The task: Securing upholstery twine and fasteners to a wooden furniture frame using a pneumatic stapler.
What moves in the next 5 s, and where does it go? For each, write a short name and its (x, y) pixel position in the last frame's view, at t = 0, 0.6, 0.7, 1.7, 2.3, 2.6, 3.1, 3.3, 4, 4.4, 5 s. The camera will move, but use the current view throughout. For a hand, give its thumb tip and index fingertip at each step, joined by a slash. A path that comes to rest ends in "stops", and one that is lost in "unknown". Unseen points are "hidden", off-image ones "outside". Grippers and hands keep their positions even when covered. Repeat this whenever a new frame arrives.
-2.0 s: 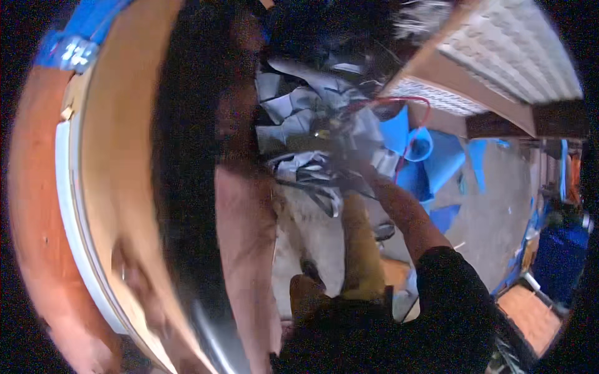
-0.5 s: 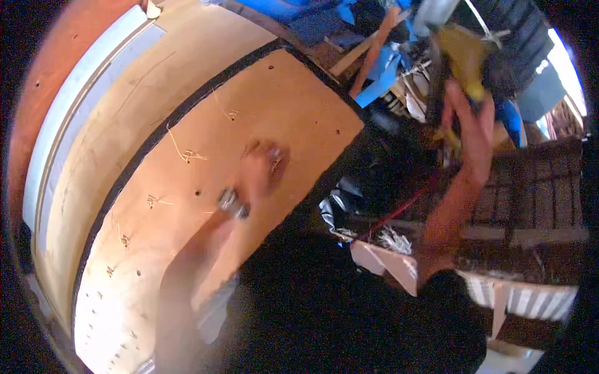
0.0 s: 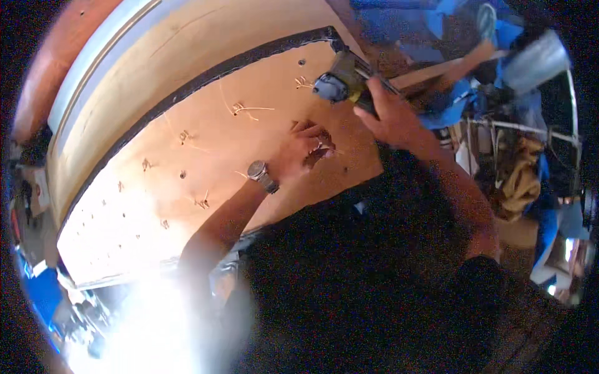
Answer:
yellow pneumatic stapler: (344, 79) (379, 122) (370, 129) (338, 128) (344, 113) (333, 125) (376, 124) (368, 134) (363, 135) stops
tan upholstery twine: (331, 150) (317, 156) (328, 149) (309, 147) (308, 150) (303, 146) (311, 150) stops
left hand: (325, 154)/(330, 150) (333, 151)/(327, 159) (336, 153)/(326, 158) (298, 122)/(292, 131) (293, 141)/(297, 134) (324, 172)/(323, 150) (300, 128)/(304, 114) (294, 88)/(297, 78) (307, 83)/(309, 86) (228, 67)/(240, 59) (298, 84)/(299, 78)
right hand: (357, 111)/(367, 79) (383, 150)/(378, 126) (375, 152)/(371, 130) (346, 153)/(349, 139) (350, 139)/(351, 117) (343, 151)/(344, 134) (381, 150)/(381, 134) (376, 157)/(376, 140) (371, 158)/(374, 142) stops

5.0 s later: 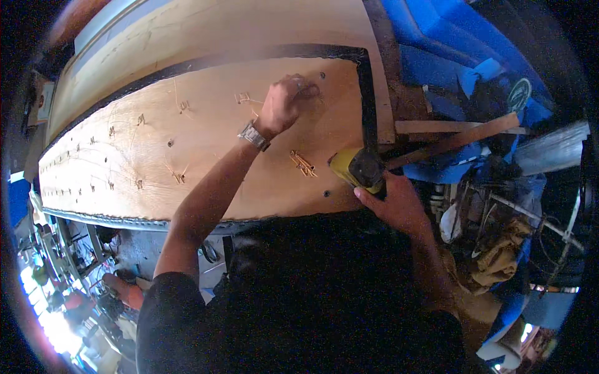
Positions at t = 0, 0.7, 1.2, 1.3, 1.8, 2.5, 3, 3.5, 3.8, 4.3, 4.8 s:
yellow pneumatic stapler: (358, 168) (357, 169) (360, 169) (361, 169) (374, 156) (347, 119) (355, 110) (369, 118) (362, 121) (352, 124) (344, 125)
left hand: (314, 94)/(317, 88) (285, 100)/(296, 93) (313, 94)/(314, 92) (314, 100)/(318, 97) (310, 145)/(314, 130) (319, 164)/(334, 140) (304, 108)/(314, 86) (288, 95)/(287, 74) (248, 100)/(243, 89) (244, 86)/(249, 77) (211, 101)/(216, 98)
right hand: (357, 192)/(367, 179) (357, 193)/(365, 177) (357, 192)/(366, 177) (358, 192)/(367, 177) (371, 183)/(376, 158) (343, 146)/(355, 133) (352, 134)/(358, 124) (362, 141)/(367, 137) (356, 151)/(361, 137) (347, 155)/(350, 139) (341, 154)/(348, 138)

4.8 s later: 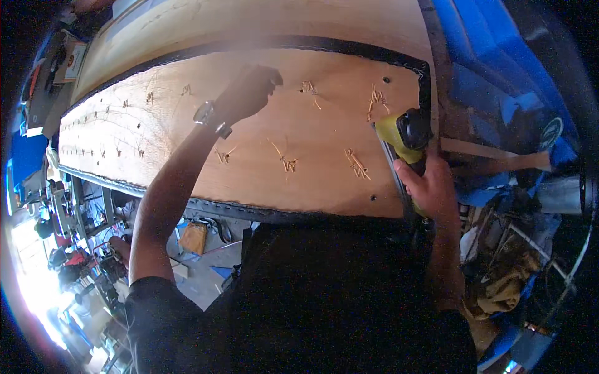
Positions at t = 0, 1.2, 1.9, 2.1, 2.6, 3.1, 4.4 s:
yellow pneumatic stapler: (403, 134) (365, 118) (349, 111) (360, 103) (348, 105) (384, 132) (354, 130)
left hand: (268, 83)/(273, 81) (323, 163)/(328, 147) (325, 162)/(335, 143) (312, 137)/(316, 124) (301, 79)/(302, 67) (297, 172)/(310, 158) (282, 164)/(286, 160)
right hand: (397, 162)/(404, 147) (364, 145)/(370, 132) (344, 137)/(361, 140) (354, 131)/(364, 135) (345, 132)/(357, 133) (375, 159)/(382, 154) (351, 162)/(370, 160)

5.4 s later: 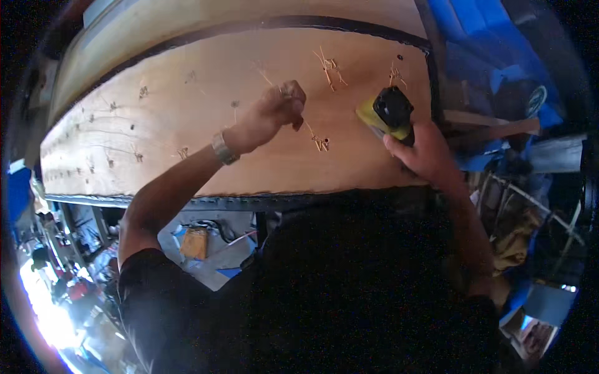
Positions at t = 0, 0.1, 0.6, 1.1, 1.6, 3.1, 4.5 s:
yellow pneumatic stapler: (387, 114) (374, 120) (348, 125) (362, 113) (352, 119) (372, 111) (297, 65)
tan upholstery twine: (318, 140) (319, 140) (309, 126) (315, 137) (310, 128) (329, 143) (329, 143)
left hand: (302, 112)/(298, 112) (295, 95)/(295, 99) (302, 94)/(300, 99) (295, 133)/(296, 126) (326, 168)/(326, 147) (293, 102)/(289, 92) (261, 71)/(263, 64)
right hand: (386, 143)/(390, 127) (378, 150)/(381, 132) (349, 153)/(362, 144) (359, 141)/(365, 132) (358, 143)/(364, 129) (368, 131)/(378, 127) (300, 91)/(318, 94)

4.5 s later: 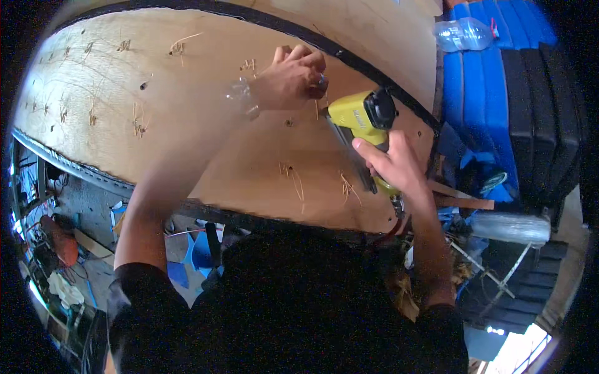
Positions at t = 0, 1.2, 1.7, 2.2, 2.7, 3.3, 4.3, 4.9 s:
yellow pneumatic stapler: (361, 117) (355, 166) (357, 168) (315, 158) (331, 156) (334, 163) (339, 176) (335, 177)
tan upholstery twine: (317, 105) (323, 90) stops
tan upholstery twine: (288, 174) (283, 162) (284, 168) (268, 156) (274, 170) (268, 167) (268, 176) (268, 176)
left hand: (312, 96)/(316, 89) (298, 193)/(289, 191) (250, 150)/(251, 151) (268, 154)/(264, 150) (265, 171)/(268, 162) (275, 198)/(283, 182) (259, 54)/(266, 37) (264, 85)/(263, 87)
right hand: (357, 143)/(365, 149) (351, 193)/(363, 187) (350, 194)/(358, 184) (315, 185)/(326, 174) (325, 186)/(324, 171) (329, 191)/(332, 183) (329, 201)/(345, 190) (325, 201)/(339, 193)

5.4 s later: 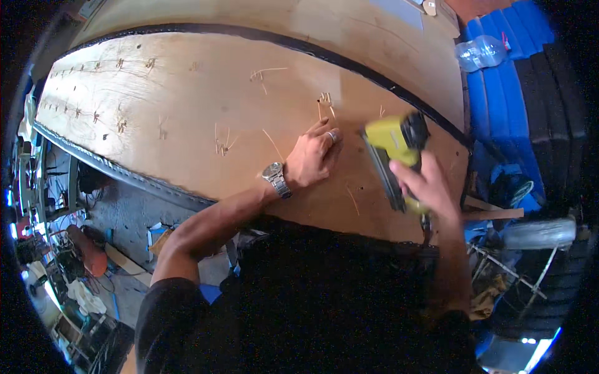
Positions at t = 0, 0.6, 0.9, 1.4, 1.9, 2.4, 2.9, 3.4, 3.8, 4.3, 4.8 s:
yellow pneumatic stapler: (396, 142) (357, 113) (359, 113) (357, 105) (388, 149) (375, 151) (375, 149) (375, 144) (377, 142) (380, 146) (339, 147)
tan upholstery twine: (292, 168) (292, 168) (292, 168) (292, 168) (291, 169) (291, 171) (293, 174) (292, 172) (294, 175) (296, 178) (273, 166)
left hand: (333, 150)/(338, 141) (334, 155)/(334, 150) (334, 153)/(338, 146) (325, 99)/(330, 91) (301, 176)/(317, 155) (269, 165)/(276, 164) (308, 153)/(309, 143) (270, 156)/(289, 150) (301, 152)/(301, 154) (301, 175)/(295, 174) (272, 124)/(266, 130)
right hand: (391, 167)/(395, 169) (357, 138)/(371, 150) (356, 138)/(369, 149) (355, 132)/(365, 143) (381, 174)/(387, 177) (370, 178)/(378, 171) (370, 176)/(380, 171) (372, 171)/(380, 169) (375, 168)/(383, 170) (376, 169)/(388, 171) (338, 176)/(342, 163)

